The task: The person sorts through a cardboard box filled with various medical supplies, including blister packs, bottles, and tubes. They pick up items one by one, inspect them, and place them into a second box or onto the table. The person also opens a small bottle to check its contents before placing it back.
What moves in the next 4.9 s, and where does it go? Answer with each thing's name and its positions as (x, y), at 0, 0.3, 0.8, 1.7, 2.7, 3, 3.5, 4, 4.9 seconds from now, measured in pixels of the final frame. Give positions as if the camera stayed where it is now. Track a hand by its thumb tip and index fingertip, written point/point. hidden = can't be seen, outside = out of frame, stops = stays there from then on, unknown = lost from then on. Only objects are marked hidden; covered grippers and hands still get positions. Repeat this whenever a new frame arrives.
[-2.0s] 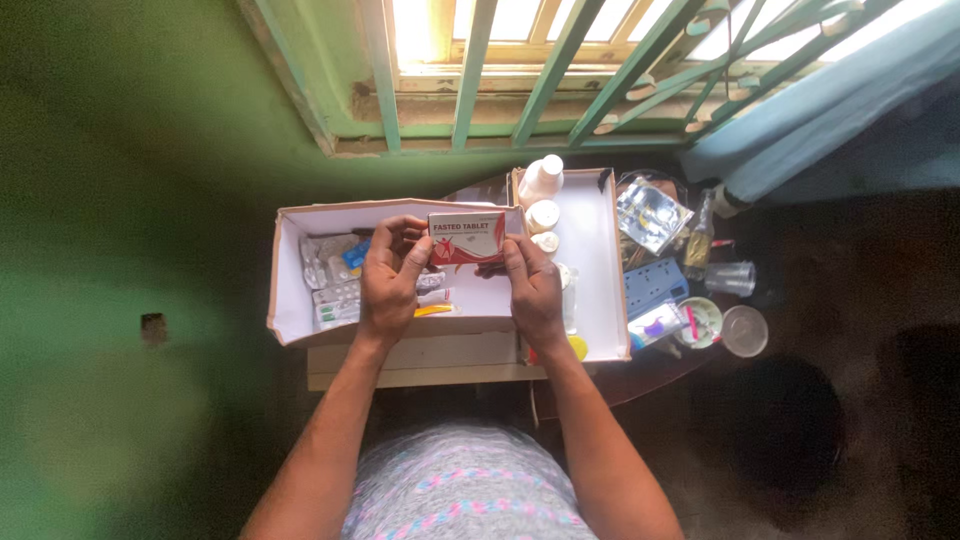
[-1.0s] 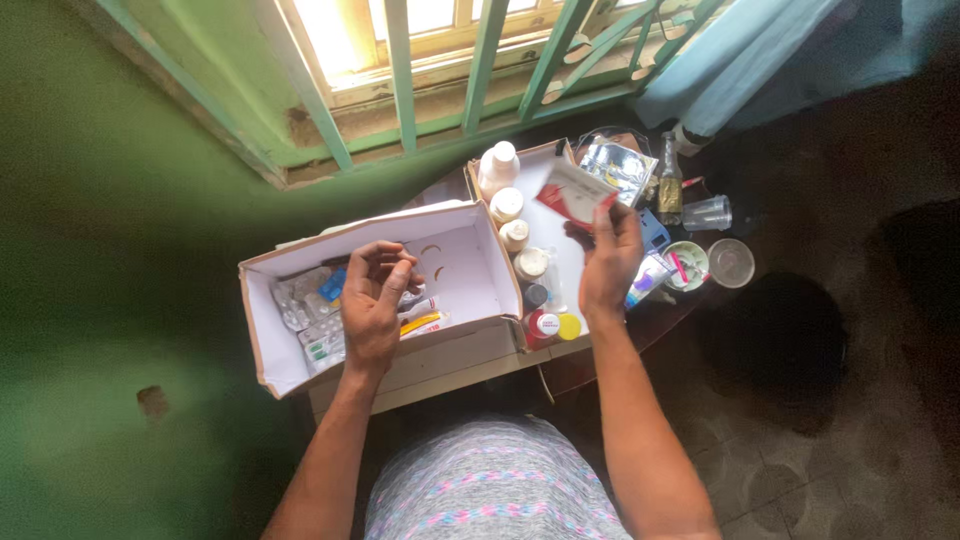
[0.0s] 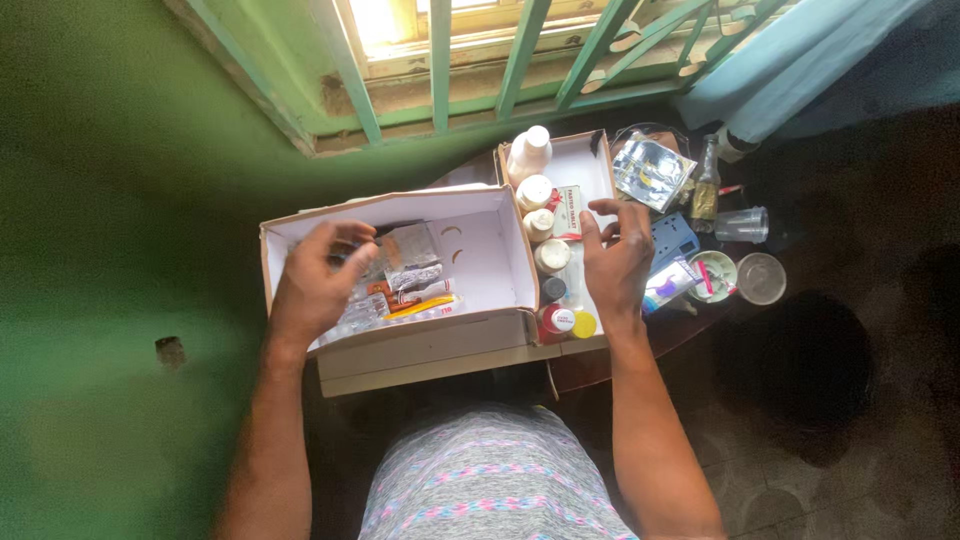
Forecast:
small clear pill packet: hidden hidden (405, 249) (530, 251) (631, 183) (586, 186) (571, 195) stops
left hand: (373, 249)/(369, 233) (385, 266)/(372, 241) (390, 265)/(386, 237) (480, 227)/(469, 217) (469, 248)/(462, 220) (408, 253)/(401, 225) (384, 259)/(376, 235) (342, 261)/(334, 228) (339, 268)/(339, 232)
right hand: (584, 217)/(593, 209) (490, 244)/(492, 236) (427, 254)/(429, 235) (508, 247)/(504, 206) (598, 174)/(602, 170) (568, 162)/(571, 153) (565, 177)/(570, 151) (515, 203)/(515, 186) (450, 268)/(447, 253)

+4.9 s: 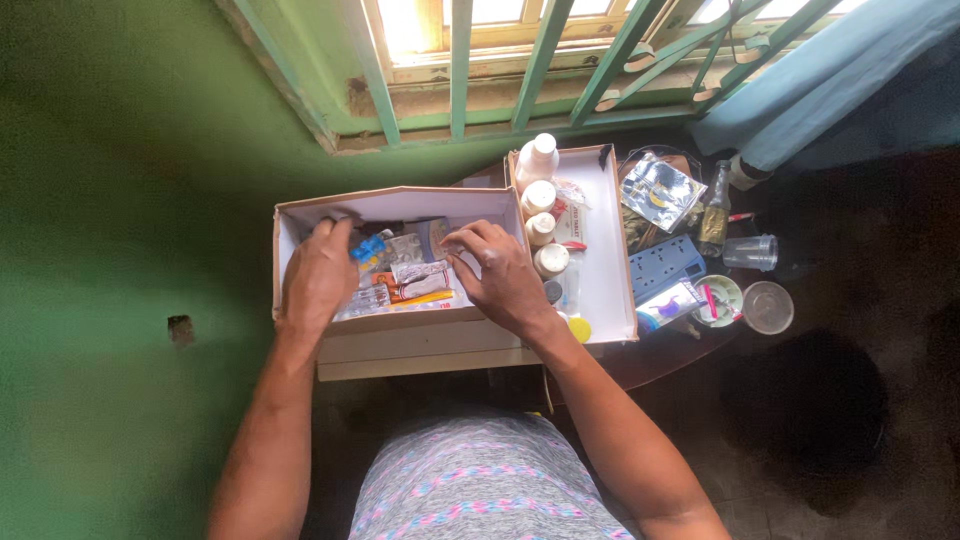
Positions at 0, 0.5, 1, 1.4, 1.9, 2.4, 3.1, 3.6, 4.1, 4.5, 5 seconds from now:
blister pack of yellow pills: (342, 243) (356, 241) (415, 243) (432, 250) (440, 254) (444, 251) (439, 250) (436, 248) (441, 247) (442, 244) (501, 211)
left hand: (345, 258)/(348, 223) (344, 248)/(347, 215) (390, 256)/(390, 223) (416, 260)/(419, 233) (422, 257)/(435, 236) (431, 255)/(441, 237) (427, 249)/(438, 232) (425, 249)/(431, 228) (427, 253)/(430, 231) (425, 253)/(428, 233) (416, 242)/(412, 206)
right hand: (448, 261)/(447, 247) (448, 264)/(449, 249) (443, 260)/(451, 222) (457, 249)/(459, 240) (463, 248)/(462, 243) (464, 245)/(463, 248) (462, 243)/(459, 239) (457, 249)/(461, 236) (460, 246)/(466, 235) (451, 259)/(453, 227) (508, 226)/(513, 207)

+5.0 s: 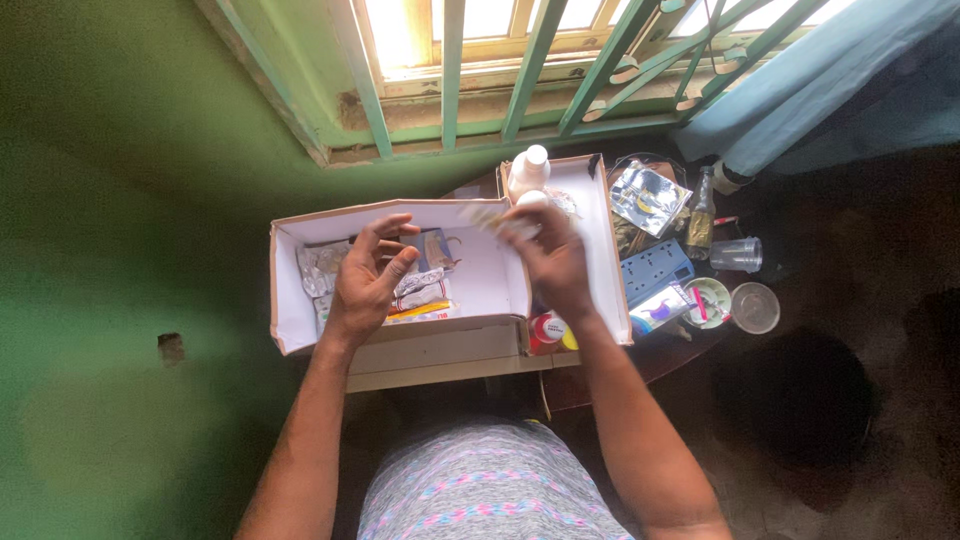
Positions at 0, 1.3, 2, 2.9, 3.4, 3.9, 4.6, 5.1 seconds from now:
blister pack of yellow pills: (498, 222) hidden (564, 225) stops
blister pack of olive-brown tablets: hidden hidden (368, 272) (369, 268) (366, 268) (358, 275) (415, 246) (460, 245)
silver foil blister pack: (317, 268) hidden hidden hidden hidden hidden (423, 272) (482, 275)
left hand: (415, 254)/(410, 219) (363, 262)/(366, 244) (345, 277)/(364, 257) (339, 264)/(356, 253) (338, 263)/(354, 253) (333, 267)/(346, 261) (406, 252)/(395, 228) (454, 254)/(450, 224)
right hand: (505, 236)/(509, 218) (548, 228)/(555, 219) (435, 298)/(437, 287) (435, 296)/(439, 284) (436, 296)/(440, 285) (436, 296)/(439, 284) (445, 282)/(456, 248) (492, 272)/(490, 252)

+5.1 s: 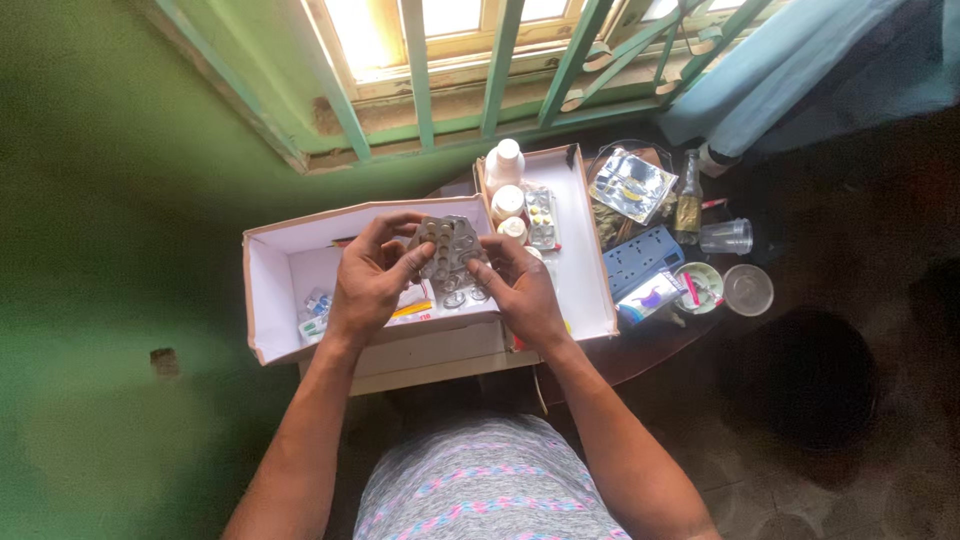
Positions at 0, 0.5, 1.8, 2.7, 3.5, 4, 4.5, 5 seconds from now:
blister pack of olive-brown tablets: (437, 245) (456, 241) (425, 230) (455, 233) (561, 173) (573, 198) (575, 204) (578, 210)
silver foil blister pack: (459, 273) (481, 267) (588, 197) (578, 179) (585, 172) stops
left hand: (429, 253)/(425, 224) (465, 252)/(463, 225) (401, 224)/(402, 210) (431, 228)/(430, 213) (479, 221)/(472, 193) (391, 236)/(385, 222) (365, 270)/(362, 254) (389, 297)/(384, 276)
right hand: (471, 269)/(468, 250) (499, 267)/(495, 257) (604, 205)/(607, 202) (601, 180)/(615, 173) (563, 189)/(567, 176) (565, 194)/(573, 181) (567, 200)/(575, 193) (538, 208)/(541, 200)

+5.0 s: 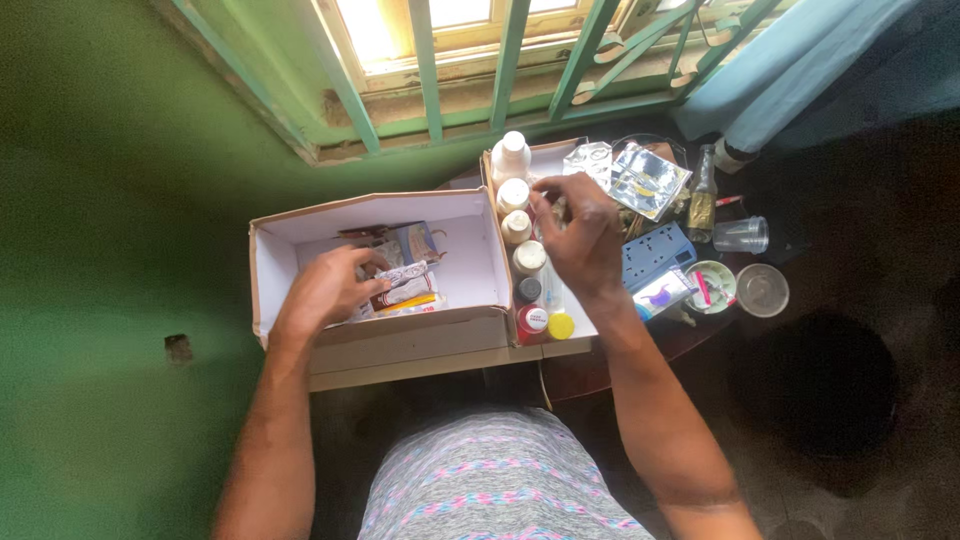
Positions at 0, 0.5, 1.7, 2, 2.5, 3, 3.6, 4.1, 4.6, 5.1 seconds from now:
large silver foil blister packs: (401, 279) (386, 237) (489, 235) (487, 231) (591, 214) (581, 262) (585, 259) stops
blister pack of small white pills: (344, 306) (344, 306) (344, 306) (344, 306) (344, 306) (344, 306) (344, 306) (344, 306) (346, 296) (348, 285)
left hand: (386, 286)/(381, 266) (364, 261)/(362, 246) (443, 282)/(452, 270) (434, 269)/(449, 254) (427, 268)/(437, 249) (399, 257)/(406, 240) (312, 257)/(317, 240) (295, 269)/(298, 260) (275, 266)/(272, 252) (273, 265)/(274, 256)
right hand: (532, 197)/(536, 189) (481, 241)/(482, 227) (529, 224)/(521, 223) (527, 227)/(520, 225) (625, 208)/(621, 206) (603, 242)/(605, 236) (528, 222)/(526, 208) (355, 266)/(360, 249) (318, 286)/(316, 281) (322, 303)/(318, 293)

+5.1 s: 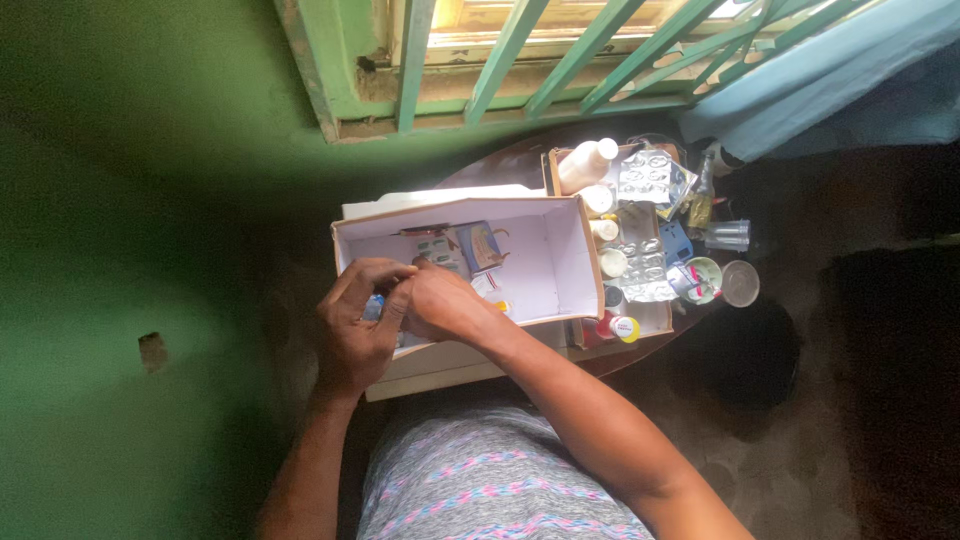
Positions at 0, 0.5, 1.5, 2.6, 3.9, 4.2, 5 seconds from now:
blister pack of green capsules: hidden (450, 295) (711, 278) (675, 271) stops
blister pack of small white pills: (456, 305) (477, 295) (637, 297) (640, 302) (661, 303) (702, 279) (693, 291)
small blue blister pack: (374, 307) (427, 262) (500, 265) stops
left hand: (409, 285)/(409, 275) (429, 282)/(417, 250) (626, 295)/(618, 277) (626, 294)/(616, 277) (658, 313)/(650, 290) (584, 276)/(571, 255) (496, 301)/(479, 276)
right hand: (403, 314)/(396, 302) (462, 307)/(461, 279) (725, 300)/(720, 284) (661, 324)/(660, 294) (680, 320)/(678, 299) (707, 292)/(709, 278) (719, 300)/(720, 286)

